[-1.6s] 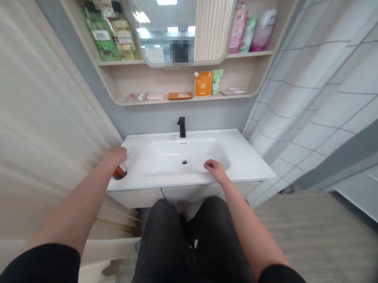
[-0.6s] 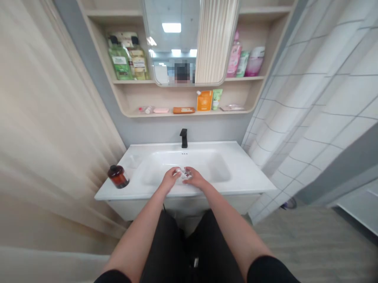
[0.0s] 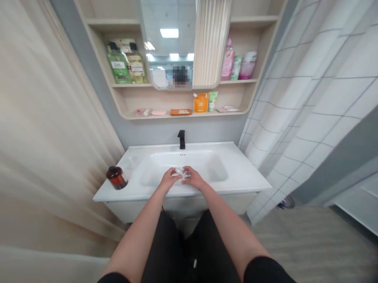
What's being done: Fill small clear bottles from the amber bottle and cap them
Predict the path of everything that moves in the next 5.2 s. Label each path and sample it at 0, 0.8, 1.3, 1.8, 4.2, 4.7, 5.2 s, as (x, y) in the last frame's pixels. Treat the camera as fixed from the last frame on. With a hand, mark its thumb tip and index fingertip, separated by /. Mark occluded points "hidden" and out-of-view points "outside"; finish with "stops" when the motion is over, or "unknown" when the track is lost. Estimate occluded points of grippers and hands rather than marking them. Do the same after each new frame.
small clear square bottle: (185, 175) (185, 174) (185, 175) (185, 174) (208, 165) (245, 170) (243, 173)
amber bottle: (117, 178) (117, 178) (117, 178) (117, 178) (107, 175) (135, 178) (182, 188)
white spray cap with tube: (177, 171) (177, 172) (177, 172) (177, 171) hidden hidden (127, 186)
black screw cap: (111, 169) (111, 169) (111, 169) (111, 169) (102, 171) (129, 170) (180, 180)
left hand: (182, 176)/(178, 172) (182, 176)/(179, 172) (183, 176)/(179, 171) (182, 175)/(178, 170) (117, 175)/(98, 173) (141, 178)/(131, 173) (188, 195)/(181, 180)
right hand: (181, 183)/(183, 169) (181, 183)/(182, 170) (181, 183)/(182, 169) (181, 184)/(182, 169) (204, 167)/(212, 162) (236, 169)/(252, 169) (182, 204)/(185, 179)

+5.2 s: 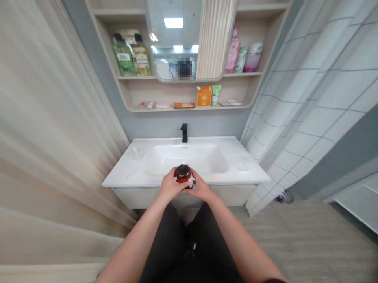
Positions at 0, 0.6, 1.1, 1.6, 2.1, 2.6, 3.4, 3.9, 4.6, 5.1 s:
small clear square bottle: (243, 164) (243, 164) (243, 164) (243, 164) (243, 164) (243, 164) (243, 164) (236, 161) (228, 157) (187, 165)
amber bottle: (184, 175) (185, 192) (187, 191) (189, 193) (190, 190) (195, 184) (182, 170) (169, 160) stops
black screw cap: (182, 169) (180, 182) (183, 180) (184, 181) (126, 163) (125, 170) stops
left hand: (189, 183)/(183, 170) (187, 182)/(184, 181) (189, 181)/(187, 175) (189, 182)/(188, 174) (131, 164)/(128, 161) (126, 172)/(123, 168) (187, 180)/(182, 166) (175, 166)/(169, 158) (171, 164)/(164, 157) (172, 166)/(166, 158)
right hand: (184, 191)/(186, 169) (179, 206)/(180, 183) (180, 203)/(183, 182) (182, 204)/(185, 181) (184, 201)/(189, 181) (188, 195)/(194, 177) (177, 185)/(186, 160) (225, 163)/(233, 157) (223, 160)/(231, 155) (187, 169)/(188, 160)

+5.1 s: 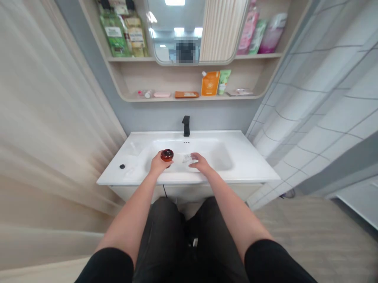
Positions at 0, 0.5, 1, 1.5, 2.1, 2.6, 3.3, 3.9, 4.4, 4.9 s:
left hand: (172, 162)/(166, 153) (174, 165)/(171, 155) (174, 166)/(173, 156) (172, 164)/(173, 154) stops

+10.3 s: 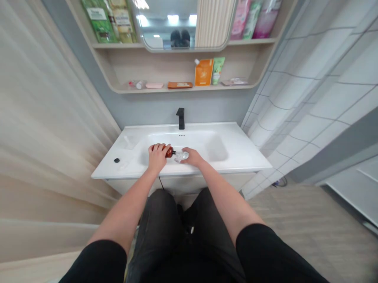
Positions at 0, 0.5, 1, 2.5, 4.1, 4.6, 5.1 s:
small clear square bottle: (181, 156) (182, 156) (182, 156) hidden (239, 150) (239, 150) (243, 148)
amber bottle: (168, 152) (168, 151) (168, 152) (167, 152) hidden (107, 149) (107, 149)

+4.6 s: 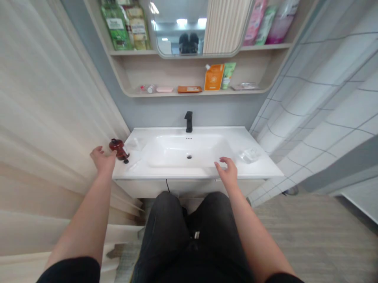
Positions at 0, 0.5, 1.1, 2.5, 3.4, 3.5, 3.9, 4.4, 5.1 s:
small clear square bottle: (249, 156) (252, 154) (218, 171) (198, 193) (197, 191) (197, 190) (197, 189) (194, 191) (194, 191)
white spray cap with tube: (133, 165) (133, 165) (164, 165) (195, 186) (194, 183) (195, 183) (197, 183) (192, 184) (192, 182)
right hand: (216, 162)/(220, 159) (243, 156)/(261, 150) (213, 177)/(219, 165) (194, 202)/(198, 180) (192, 200)/(196, 176) (192, 200)/(196, 176) (193, 199)/(197, 175) (191, 201)/(193, 176) (191, 201)/(193, 176)

